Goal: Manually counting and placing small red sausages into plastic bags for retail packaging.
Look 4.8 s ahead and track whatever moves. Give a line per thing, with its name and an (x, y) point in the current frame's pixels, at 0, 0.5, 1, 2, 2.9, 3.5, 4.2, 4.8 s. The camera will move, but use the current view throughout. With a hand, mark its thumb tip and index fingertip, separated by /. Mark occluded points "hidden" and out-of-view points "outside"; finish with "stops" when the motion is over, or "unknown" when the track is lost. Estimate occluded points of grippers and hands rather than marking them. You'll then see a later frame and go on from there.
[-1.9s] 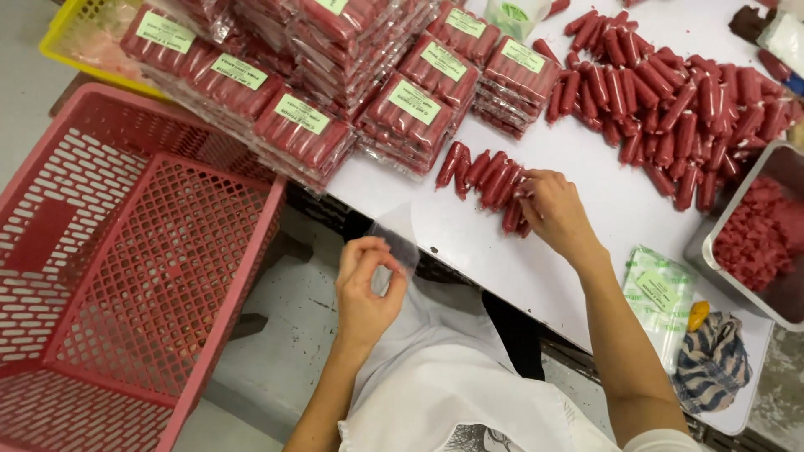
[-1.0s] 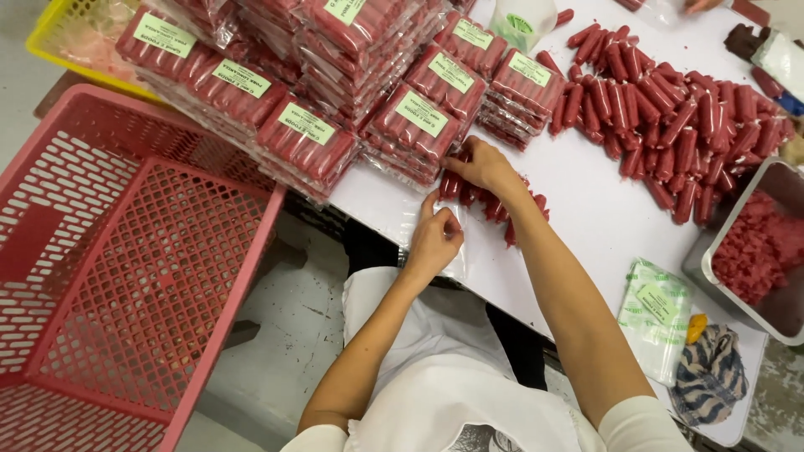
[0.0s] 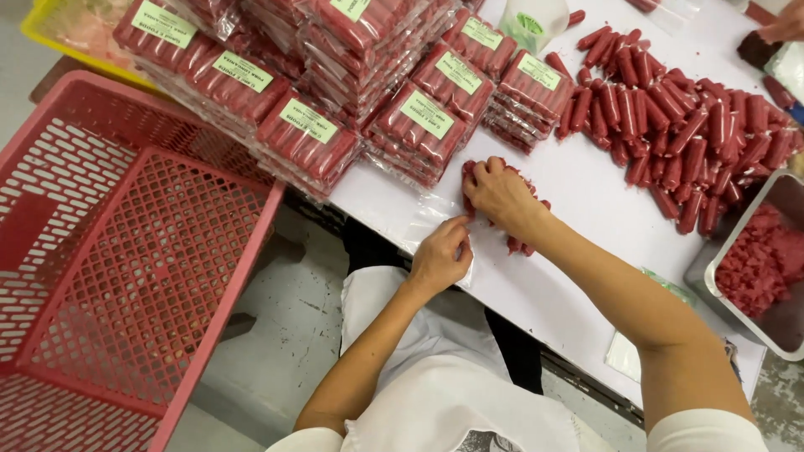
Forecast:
clear plastic bag: (437, 236) (437, 238) (439, 241) (470, 251) (498, 262) (501, 280) (491, 269) (491, 269)
bunch of red sausages: (487, 182) (565, 163) (510, 209) (529, 278) (490, 256) (492, 273) (481, 260) (481, 264)
small red sausage: hidden hidden hidden (536, 234) (536, 234) (536, 234) (530, 244) (564, 284)
small red sausage: hidden hidden hidden (536, 221) (536, 221) (536, 221) (530, 222) (544, 253)
left hand: (466, 244)/(466, 243) (460, 244)/(460, 247) (457, 239)/(457, 243) (507, 249)/(510, 249) (543, 299)/(546, 293) (481, 265)/(474, 256) (471, 255)/(459, 241) (465, 256)/(455, 251)
right hand: (499, 206)/(476, 185) (597, 152)/(580, 154) (499, 208)/(512, 194) (536, 292)/(549, 270) (505, 289)/(503, 271) (511, 301)/(495, 280) (536, 216)/(551, 187) (585, 303)/(595, 293)

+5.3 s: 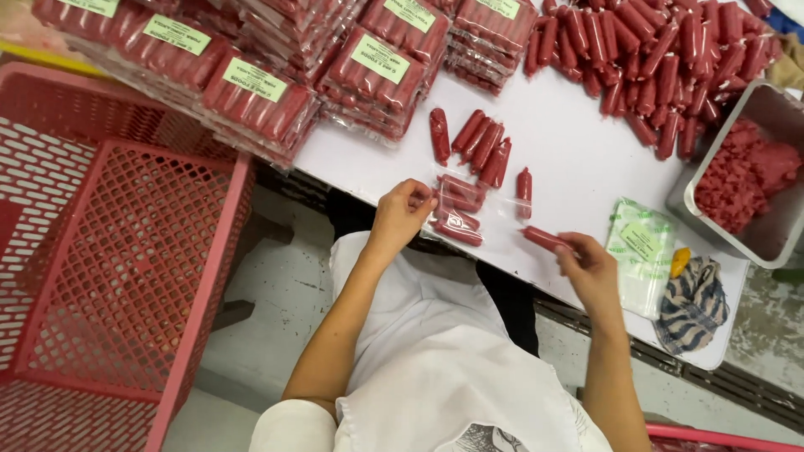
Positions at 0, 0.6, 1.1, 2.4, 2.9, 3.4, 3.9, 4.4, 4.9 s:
clear plastic bag: (467, 211) (458, 214) (445, 203) (456, 199) (458, 206) (457, 202) (447, 203) (452, 210) (478, 241)
bunch of red sausages: (457, 210) (453, 214) (441, 198) (457, 192) (458, 200) (454, 195) (445, 196) (447, 194) (471, 243)
light green paper label: hidden hidden hidden hidden (641, 243) (470, 278) (457, 209) (463, 226) (469, 243)
left hand: (435, 205)/(428, 197) (441, 219)/(437, 198) (469, 230)/(473, 215) (486, 224)/(489, 213) (484, 248)/(484, 249) (479, 254)/(476, 250) (461, 241)/(462, 236) (478, 215)/(473, 213) (504, 195)/(502, 193)
right hand: (555, 247)/(560, 233) (477, 220)/(481, 213) (474, 223)/(478, 194) (628, 247)/(632, 236) (662, 238)/(665, 233) (483, 270)/(481, 275) (468, 219)/(464, 220) (464, 287)/(459, 259) (523, 253)/(526, 244)

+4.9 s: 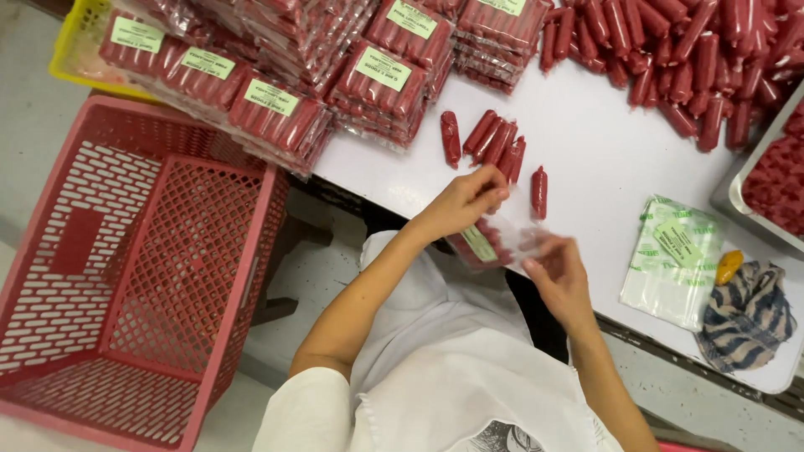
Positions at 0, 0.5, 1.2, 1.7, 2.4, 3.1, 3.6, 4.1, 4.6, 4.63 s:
clear plastic bag: (487, 241) (480, 256) (485, 224) (393, 187) (346, 161) stops
clear plastic bag: hidden hidden hidden hidden hidden hidden hidden (514, 247) (376, 232) (376, 230)
bunch of red sausages: (480, 244) (477, 250) (485, 224) (393, 187) (346, 161) stops
small red sausage: (539, 193) (539, 193) (539, 193) (539, 193) (539, 193) (539, 193) (539, 193) (539, 193) (518, 169) (507, 175)
light green paper label: (477, 244) hidden hidden (391, 178) (349, 151) stops
left hand: (506, 194)/(506, 192) (468, 256)/(468, 261) (468, 245)/(470, 219) (365, 185)/(353, 161) (460, 205)/(464, 198) (652, 329)/(681, 304) (654, 292)/(651, 287) (495, 252)/(494, 237) (390, 256)/(396, 248) (392, 254)/(398, 247)
right hand: (530, 254)/(535, 244) (497, 264)/(494, 248) (482, 238)/(486, 202) (468, 236)/(471, 212) (585, 259)/(579, 248) (694, 326)/(693, 319) (759, 317)/(765, 316) (555, 228)/(549, 221) (509, 184)/(503, 180) (503, 183)/(493, 177)

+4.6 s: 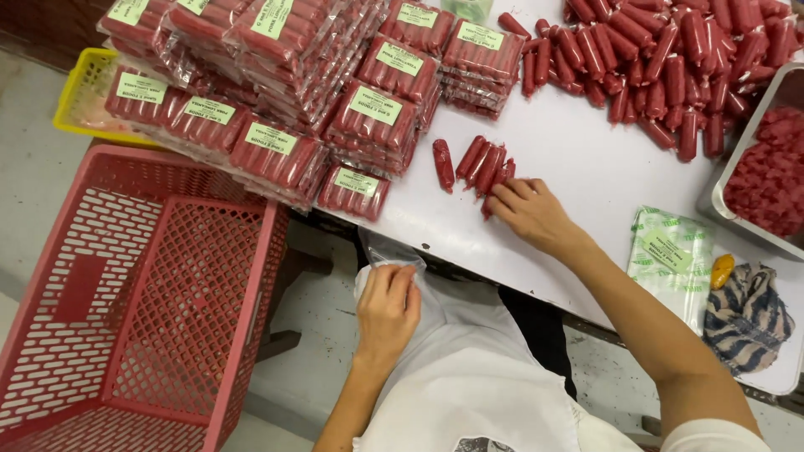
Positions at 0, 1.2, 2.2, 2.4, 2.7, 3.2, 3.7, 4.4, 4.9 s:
clear plastic bag: (389, 255) (424, 220) (459, 237) (446, 230) (474, 214) (464, 226) (502, 243) (510, 253) (508, 256)
bunch of red sausages: (487, 169) (475, 167) (542, 247) (520, 254) (519, 251) (479, 230) (499, 239) (506, 250) (502, 252)
left hand: (407, 277)/(412, 270) (465, 220)/(461, 180) (508, 235)/(513, 234) (495, 221)/(500, 217) (512, 235)/(517, 230) (519, 246)/(521, 238) (565, 274)/(574, 270) (488, 245)/(487, 231) (487, 245)/(481, 241)
right hand: (504, 202)/(495, 197) (466, 156)/(486, 143) (552, 262)/(569, 242) (522, 269)/(534, 249) (506, 257)/(520, 235) (504, 259)/(510, 238) (531, 289)/(527, 278) (523, 276)/(515, 256) (514, 284)/(508, 255)

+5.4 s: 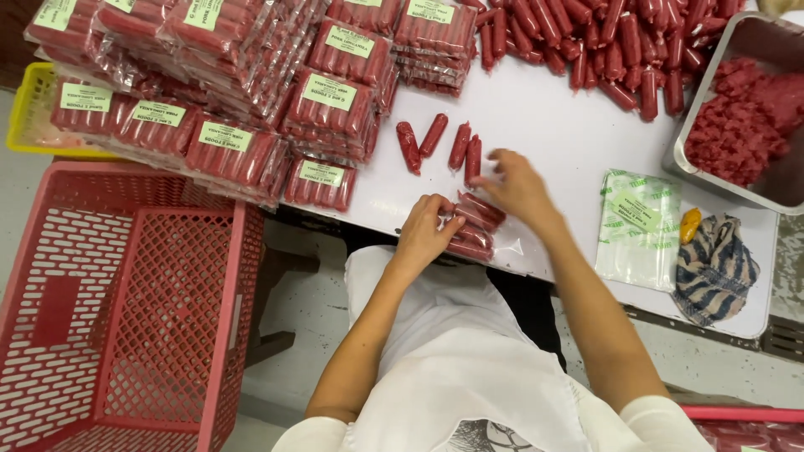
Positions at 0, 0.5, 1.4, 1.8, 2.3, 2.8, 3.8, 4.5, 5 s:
clear plastic bag: (477, 231) (481, 226) (475, 229) (455, 215) (450, 209) (462, 211) (450, 202) (464, 202) (466, 198)
bunch of red sausages: (472, 227) (474, 223) (472, 229) (451, 207) (447, 202) (459, 202) (448, 196) (460, 192) (463, 191)
small red sausage: (472, 161) (584, 245) hidden hidden hidden hidden hidden hidden hidden
left hand: (461, 221)/(448, 214) (450, 217)/(445, 211) (466, 236)/(452, 206) (495, 260)/(478, 219) (469, 258)/(456, 242) (484, 262)/(463, 248) (466, 234)/(469, 223) (481, 202)/(486, 195) (477, 249)/(480, 249)
right hand: (480, 182)/(491, 158) (601, 251)/(600, 239) (493, 243)/(496, 234) (504, 263)/(524, 256) (484, 244)/(473, 209) (501, 240)/(502, 234) (478, 222)/(474, 191) (546, 245)/(547, 240) (647, 208)/(657, 201)

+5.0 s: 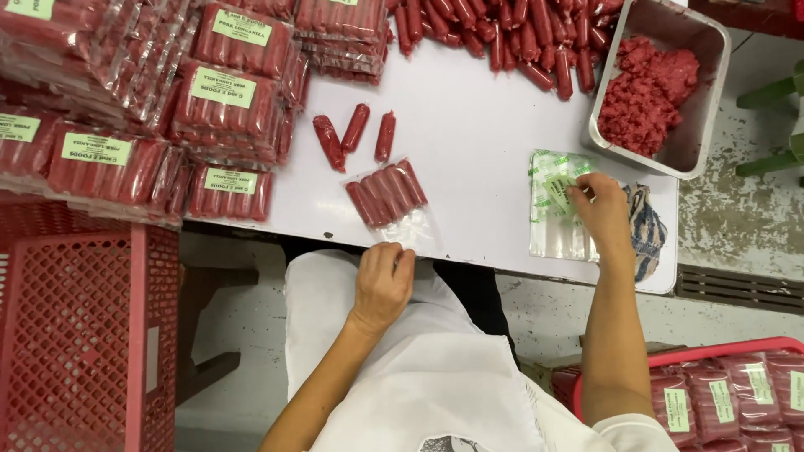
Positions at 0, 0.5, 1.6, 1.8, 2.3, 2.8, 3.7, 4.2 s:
clear plastic bag: (389, 201) (378, 206) (392, 216) (398, 215) (418, 197) (416, 225) (411, 207) (283, 232)
bunch of red sausages: (386, 193) (375, 198) (379, 207) (381, 204) (418, 199) (416, 222) (411, 207) (283, 232)
light green paper label: (563, 192) (447, 273) hidden hidden (418, 215) hidden hidden (275, 226)
left hand: (407, 252)/(410, 252) (406, 254)/(404, 253) (440, 226)/(444, 212) (449, 219)/(449, 213) (411, 195)/(403, 187) (406, 223)/(398, 226) (390, 221)/(391, 201) (255, 238)/(226, 213)
right hand: (567, 191)/(575, 183) (462, 259)/(459, 258) (418, 297)/(412, 266) (429, 272)/(416, 269) (440, 190)/(455, 147) (430, 245)/(432, 225) (420, 222)/(428, 178) (307, 243)/(312, 196)

